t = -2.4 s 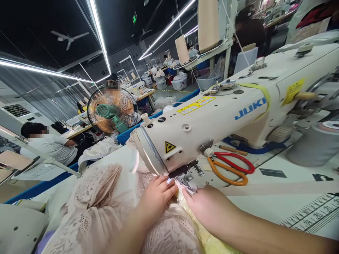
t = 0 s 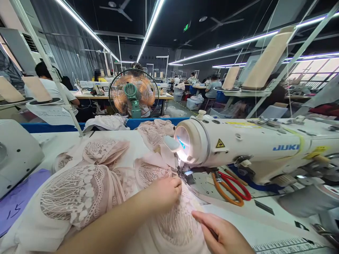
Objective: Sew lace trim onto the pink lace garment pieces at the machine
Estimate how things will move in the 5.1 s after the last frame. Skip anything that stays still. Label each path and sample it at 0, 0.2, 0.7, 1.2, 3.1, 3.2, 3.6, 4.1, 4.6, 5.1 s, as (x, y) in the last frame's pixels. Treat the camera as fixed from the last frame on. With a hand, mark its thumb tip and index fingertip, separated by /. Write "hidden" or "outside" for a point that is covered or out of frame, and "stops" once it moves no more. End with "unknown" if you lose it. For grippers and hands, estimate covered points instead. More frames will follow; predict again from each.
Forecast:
pink lace bra piece: (174, 215) (175, 214) (176, 213) (176, 211) (168, 197) (169, 197) (175, 201) (175, 197) (169, 197) (167, 196)
left hand: (175, 199)/(180, 192) (178, 197)/(180, 190) (184, 196)/(179, 185) (183, 192)/(177, 182) (149, 143)/(146, 138) (150, 145)/(148, 142) (183, 219)/(166, 186) (175, 216)/(163, 175) (165, 193)/(161, 162) (163, 181)/(160, 158)
right hand: (202, 224)/(188, 215) (203, 224)/(189, 215) (203, 216)/(189, 208) (200, 210)/(188, 203) unknown

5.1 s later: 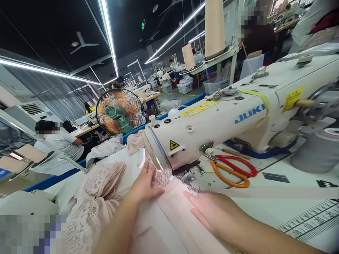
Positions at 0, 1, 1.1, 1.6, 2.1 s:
pink lace bra piece: (169, 208) (170, 194) (170, 191) (166, 185) (160, 179)
left hand: (162, 192)/(156, 168) (201, 236)/(198, 216) (197, 229)/(196, 215) (190, 213)/(192, 210) (181, 201)/(183, 195)
right hand: (195, 207)/(191, 202) (225, 226)/(217, 230) (224, 224)/(210, 222) (216, 209)/(203, 206) (201, 203)/(188, 189)

